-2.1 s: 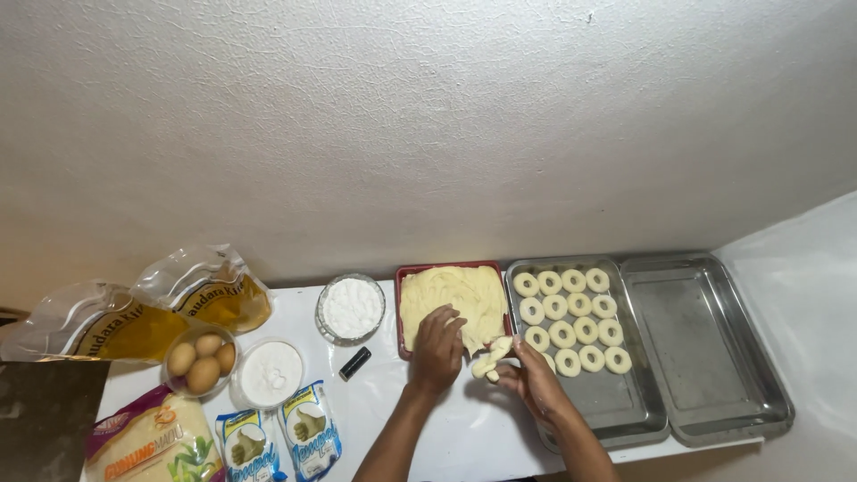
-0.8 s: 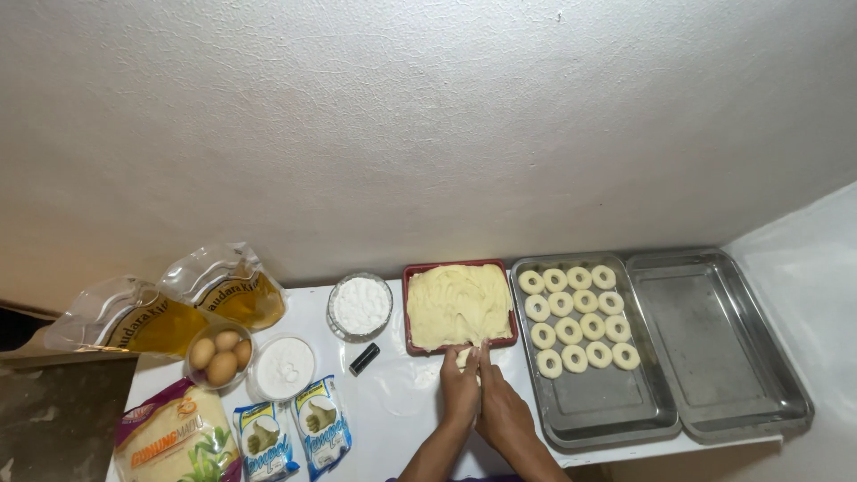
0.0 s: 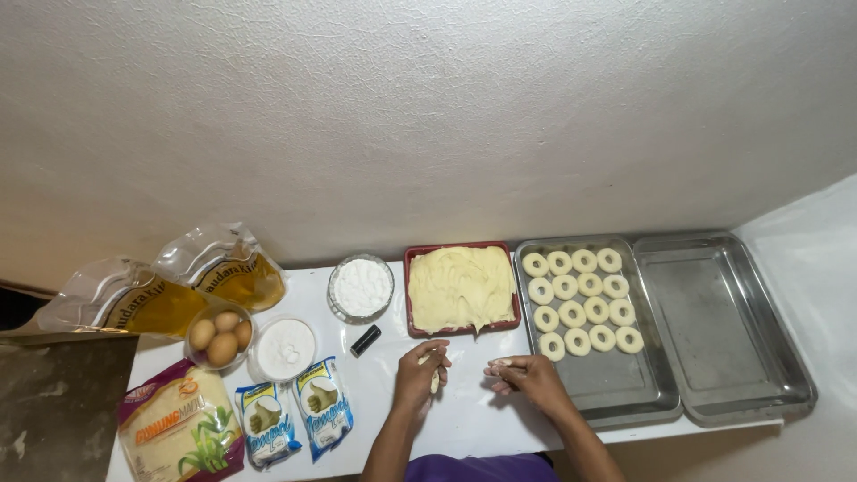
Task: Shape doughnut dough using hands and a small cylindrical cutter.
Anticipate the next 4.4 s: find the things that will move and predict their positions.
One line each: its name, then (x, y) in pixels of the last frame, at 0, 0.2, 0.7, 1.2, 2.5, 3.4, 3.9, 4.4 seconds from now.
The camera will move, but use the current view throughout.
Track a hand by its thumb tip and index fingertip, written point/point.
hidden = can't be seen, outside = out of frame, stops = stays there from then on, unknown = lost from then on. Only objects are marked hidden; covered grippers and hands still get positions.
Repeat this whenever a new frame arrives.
small lump of dough: (433, 374) (437, 382) (446, 371) (450, 371) hidden (462, 395) stops
left hand: (442, 345)/(450, 348) (443, 342)/(451, 363) (459, 382)/(453, 353) (466, 382)/(452, 371) (478, 368)/(489, 352) (472, 357)/(473, 361) (467, 360)/(475, 358) (484, 369)/(492, 361)
right hand: (500, 365)/(494, 364) (500, 358)/(496, 371) (502, 354)/(493, 359) (505, 346)/(492, 362) (526, 343)/(480, 360) (512, 345)/(476, 365) (501, 356)/(477, 368) (506, 352)/(480, 371)

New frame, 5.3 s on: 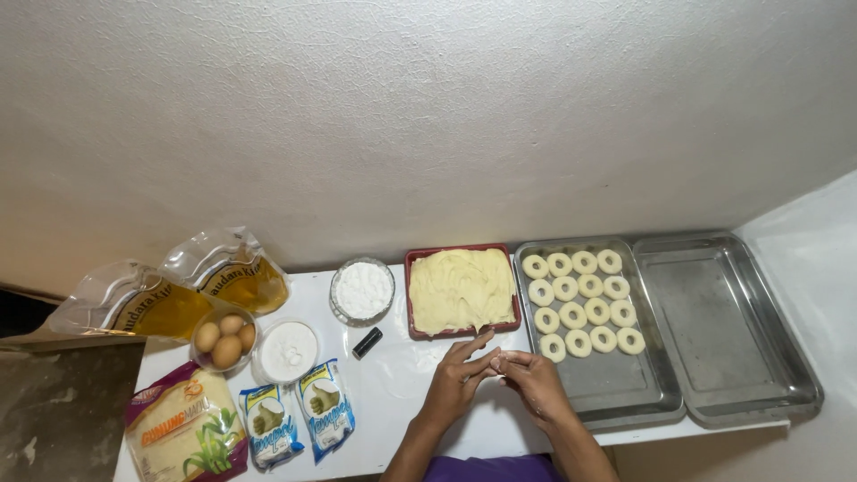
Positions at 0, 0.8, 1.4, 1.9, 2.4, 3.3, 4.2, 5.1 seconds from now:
small lump of dough: (463, 398) (463, 398) (463, 398) (463, 398) (463, 396) (493, 362) (482, 348) (409, 365)
left hand: (492, 373)/(501, 348) (471, 368)/(470, 365) (448, 373)/(445, 373) (454, 378)/(446, 380) (387, 325)/(386, 318) (383, 305)/(384, 294) (427, 352)/(430, 326) (371, 361)/(368, 338)
right hand: (499, 361)/(490, 360) (516, 355)/(510, 362) (514, 361)/(507, 359) (507, 366)/(506, 363) (473, 394)/(473, 375) (493, 368)/(496, 350) (487, 345)/(489, 334) (423, 365)/(420, 350)

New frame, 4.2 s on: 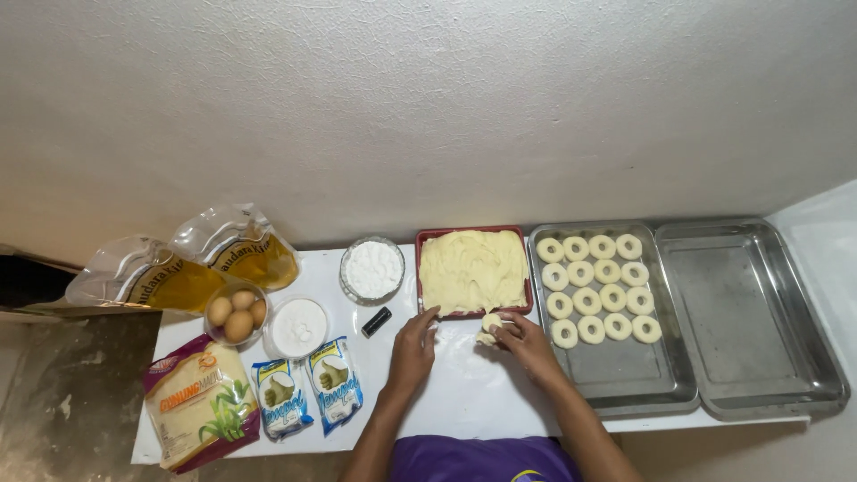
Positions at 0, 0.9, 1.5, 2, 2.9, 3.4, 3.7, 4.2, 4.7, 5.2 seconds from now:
small lump of dough: (489, 329) (414, 345) (415, 342) (415, 340) (415, 337) (414, 336) (399, 337) (397, 341) (396, 342) (406, 345)
left hand: (432, 333)/(436, 307) (377, 339)/(374, 316) (417, 332)/(437, 327) (445, 336)/(461, 330) (438, 354)/(437, 330) (415, 346)/(417, 327) (397, 337)/(389, 322) (386, 340)/(386, 326) (385, 338)/(389, 325) (397, 340)/(402, 328)
right hand: (494, 327)/(496, 316) (428, 345)/(426, 330) (417, 355)/(409, 320) (455, 364)/(443, 330) (495, 379)/(485, 357) (469, 386)/(475, 347) (465, 406)/(459, 370) (461, 375)/(474, 334) (444, 405)/(439, 363) (464, 402)/(468, 360)

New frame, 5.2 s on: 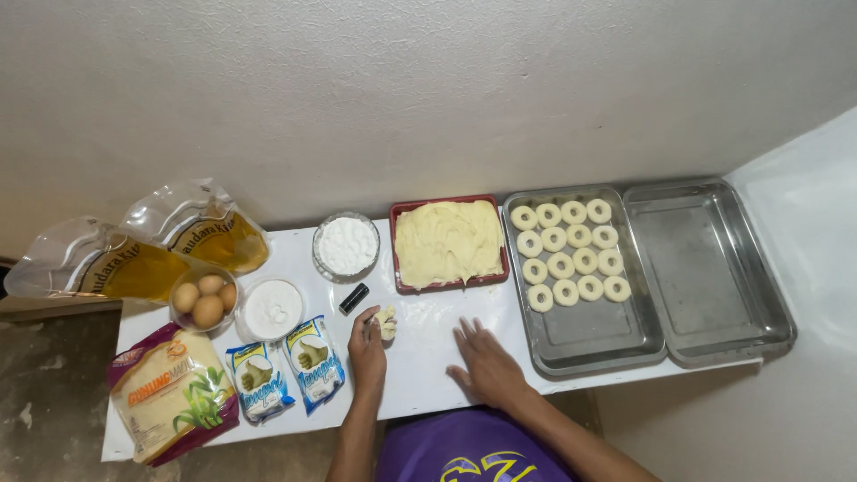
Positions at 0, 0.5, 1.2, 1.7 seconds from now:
right hand: (445, 378)/(448, 336) (453, 345)/(479, 304) (464, 344)/(448, 322) (486, 311)/(484, 304)

